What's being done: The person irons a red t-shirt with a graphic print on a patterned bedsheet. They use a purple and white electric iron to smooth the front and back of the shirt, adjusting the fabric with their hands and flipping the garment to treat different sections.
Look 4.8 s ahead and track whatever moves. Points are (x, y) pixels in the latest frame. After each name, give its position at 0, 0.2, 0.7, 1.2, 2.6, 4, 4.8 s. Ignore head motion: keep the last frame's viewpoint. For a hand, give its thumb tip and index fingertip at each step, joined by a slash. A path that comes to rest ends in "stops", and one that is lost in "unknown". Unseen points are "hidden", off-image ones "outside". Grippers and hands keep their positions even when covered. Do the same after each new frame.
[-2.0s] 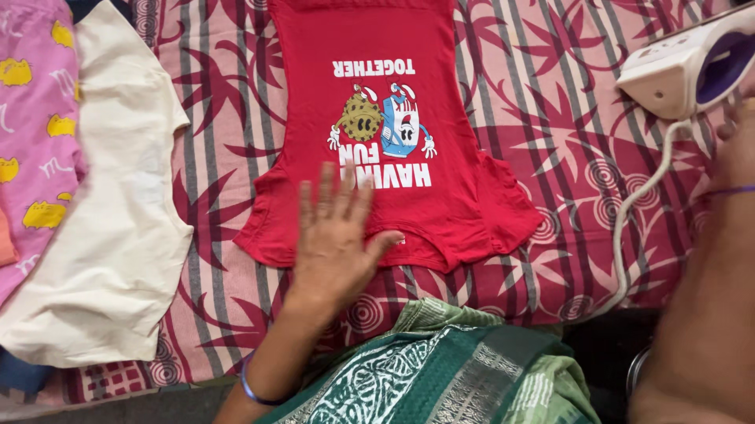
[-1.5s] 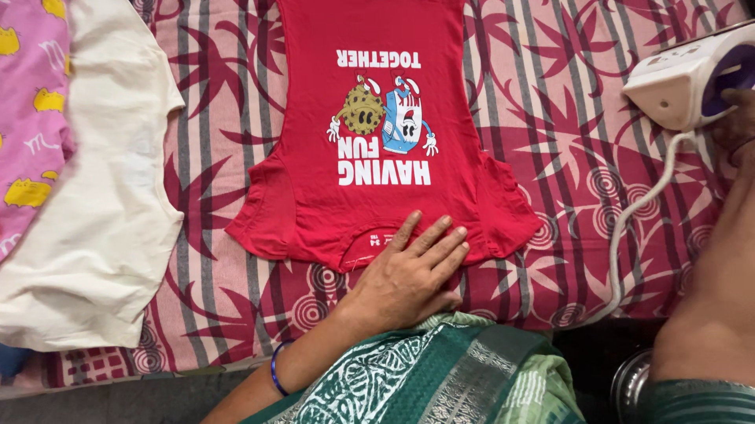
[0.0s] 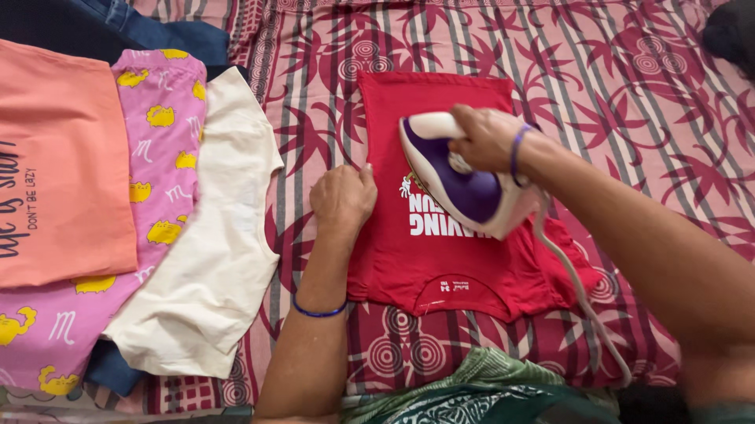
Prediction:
red graphic t-shirt: (442, 206) (450, 205) (451, 209) (447, 203) (439, 186) (441, 177) (436, 177)
purple and white electric iron: (470, 174) (434, 136) (432, 142) (426, 137) (509, 104) (458, 206) (429, 226)
left hand: (369, 165)/(354, 189) (380, 192)/(359, 204) (361, 222)/(346, 219) (358, 225)/(347, 223) (351, 222)/(341, 222) stops
right hand: (452, 143)/(458, 128) (416, 106)/(425, 95) (411, 114)/(422, 96) (413, 118)/(416, 91) (511, 93)/(528, 57) (465, 201)/(433, 163) (450, 221)/(401, 218)

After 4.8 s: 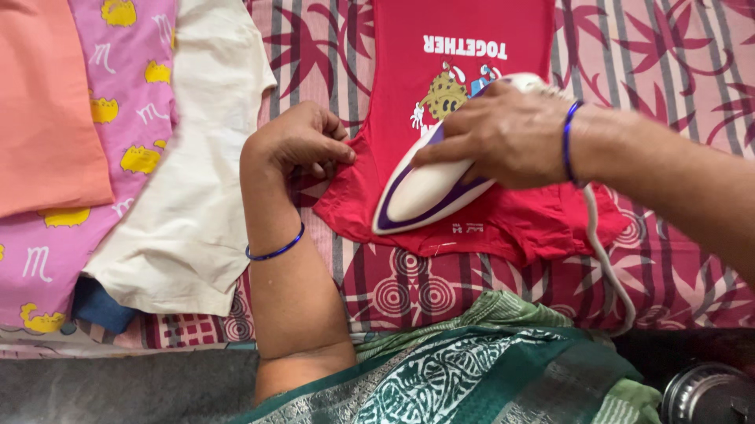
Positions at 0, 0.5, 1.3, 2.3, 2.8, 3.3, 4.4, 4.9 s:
red graphic t-shirt: (460, 106) (460, 92) (470, 119) (475, 120) (457, 119) (466, 123) stops
purple and white electric iron: (454, 165) (492, 124) outside (593, 220) (599, 222) (571, 149) (560, 68) (559, 70)
left hand: (350, 158)/(344, 153) (346, 161)/(337, 155) (350, 162)/(338, 161) (377, 71)/(354, 72) (545, 20)/outside outside (395, 46)/outside (390, 40)/outside
right hand: (472, 160)/(415, 155) (510, 114)/(471, 83) outside (564, 187)/(570, 118) (585, 196)/(591, 130) (576, 111)/(595, 50) (560, 21)/outside (549, 30)/outside

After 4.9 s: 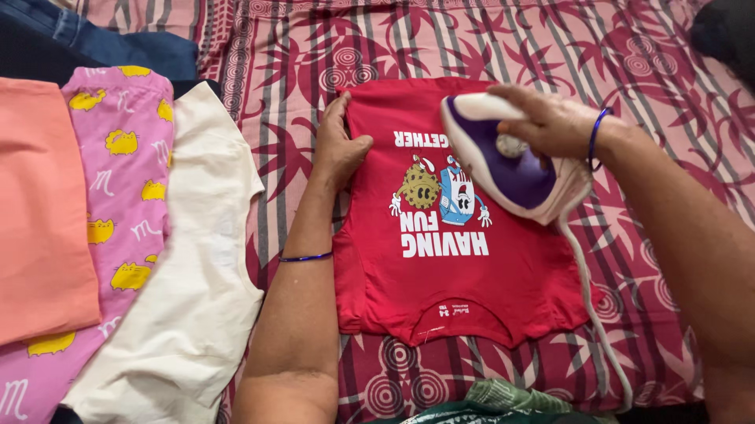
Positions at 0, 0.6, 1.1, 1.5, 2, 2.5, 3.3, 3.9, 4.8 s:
purple and white electric iron: (514, 155) (501, 117) (499, 124) (410, 91) (425, 86) (470, 97) (509, 168) (543, 255) (552, 300)
left hand: (362, 140)/(345, 92) (366, 140)/(344, 88) (363, 136)/(326, 98) (355, 144)/(316, 108) (355, 146)/(318, 109) (360, 143)/(346, 98) (365, 145)/(360, 93) (362, 148)/(361, 96) (361, 151)/(357, 101)
right hand: (498, 126)/(491, 89) (490, 84)/(493, 50) (490, 115)/(478, 76) (400, 82)/(377, 43) (418, 72)/(403, 36) (459, 72)/(474, 41) (492, 140)/(519, 113) (527, 232)/(539, 195) (535, 286)/(535, 246)

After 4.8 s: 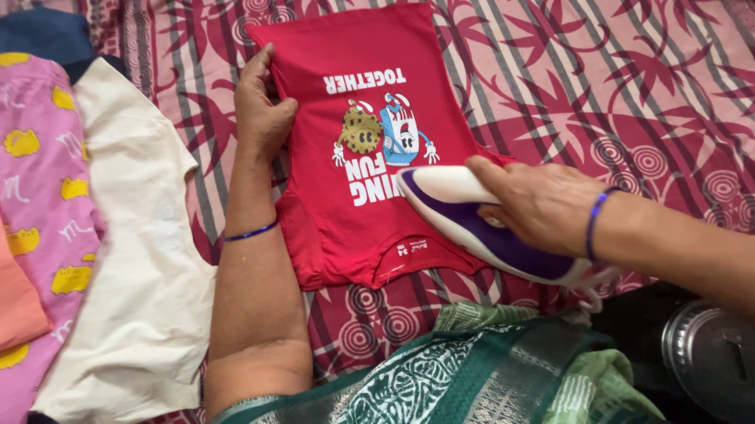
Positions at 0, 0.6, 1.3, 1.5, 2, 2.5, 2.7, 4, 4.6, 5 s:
red graphic t-shirt: (380, 144) (385, 148) (385, 149) (387, 149) (386, 150) (380, 151) (373, 149) (406, 198) (398, 195) (398, 195)
purple and white electric iron: (495, 224) (566, 239) (613, 254) (593, 223) (568, 220) (484, 180) (494, 201) (350, 187) (306, 187) (319, 207)
left hand: (289, 99)/(271, 41) (291, 104)/(273, 45) (290, 105)/(272, 46) (291, 104)/(274, 44) (291, 104)/(273, 49) (295, 104)/(268, 47) (301, 136)/(265, 116) (266, 281)/(230, 254) (193, 284)/(146, 271) (189, 283)/(130, 275)
right hand: (477, 212)/(476, 171) (567, 212)/(582, 183) (607, 232)/(626, 202) (589, 198)/(614, 180) (561, 201)/(570, 164) (474, 163)/(477, 123) (485, 191)/(479, 145) (357, 210)/(321, 181) (299, 214)/(299, 184) (312, 239)/(302, 218)

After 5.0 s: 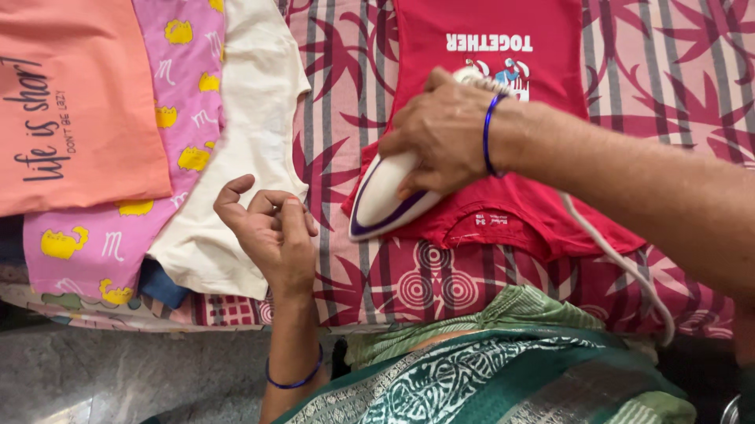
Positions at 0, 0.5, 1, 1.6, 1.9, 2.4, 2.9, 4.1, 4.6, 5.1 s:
red graphic t-shirt: (519, 88) (519, 88) (519, 88) (488, 103) (485, 97) (496, 91) (490, 100) (614, 64) outside outside
purple and white electric iron: (425, 159) (432, 124) (469, 156) (516, 159) (500, 174) (535, 165) (693, 102) hidden hidden hidden
left hand: (291, 199)/(248, 177) (289, 200)/(243, 179) (290, 197)/(244, 178) (366, 193)/(346, 201) (357, 193)/(344, 193) (361, 191)/(347, 189) (384, 190)/(348, 180) (650, 246)/(577, 98) (424, 124)/(421, 75) outside
right hand: (410, 189)/(404, 166) (404, 128)/(414, 93) (451, 185)/(460, 156) (512, 197)/(488, 148) (488, 203)/(469, 162) (527, 180)/(519, 128) (681, 81)/(727, 32) unknown

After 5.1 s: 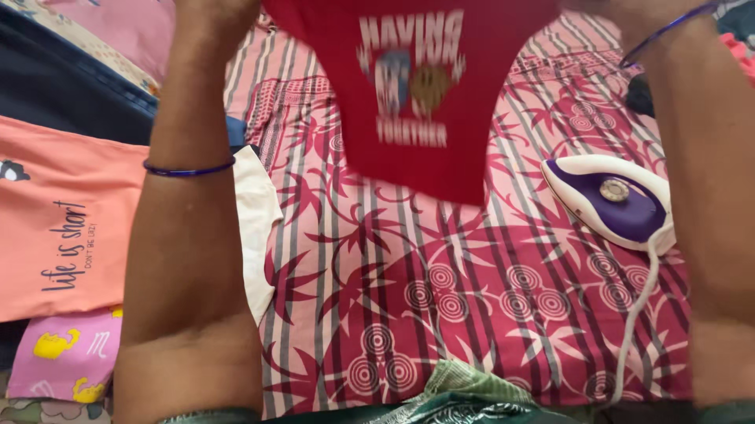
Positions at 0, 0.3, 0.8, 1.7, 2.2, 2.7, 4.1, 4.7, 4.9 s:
red graphic t-shirt: (413, 77) (425, 53) (423, 178) (425, 186) (425, 193) (427, 203) (426, 192) stops
purple and white electric iron: (613, 200) (613, 200) (613, 200) (617, 180) (451, 159) (386, 136) (390, 119) (417, 107) (395, 102)
left hand: (299, 6)/outside (298, 75)/(315, 70) (372, 251)/(377, 235) (483, 272)/(486, 230) (365, 175)/(359, 173) (367, 182)/(357, 188) (363, 184)/(356, 190) stops
right hand: (602, 18)/(580, 18) (588, 92)/(562, 91) (509, 247)/(503, 227) (634, 174)/(664, 160) (495, 164)/(513, 144) (414, 134)/(426, 120) (408, 113)/(417, 94) (444, 96)/(441, 81) (417, 92)/(416, 80)

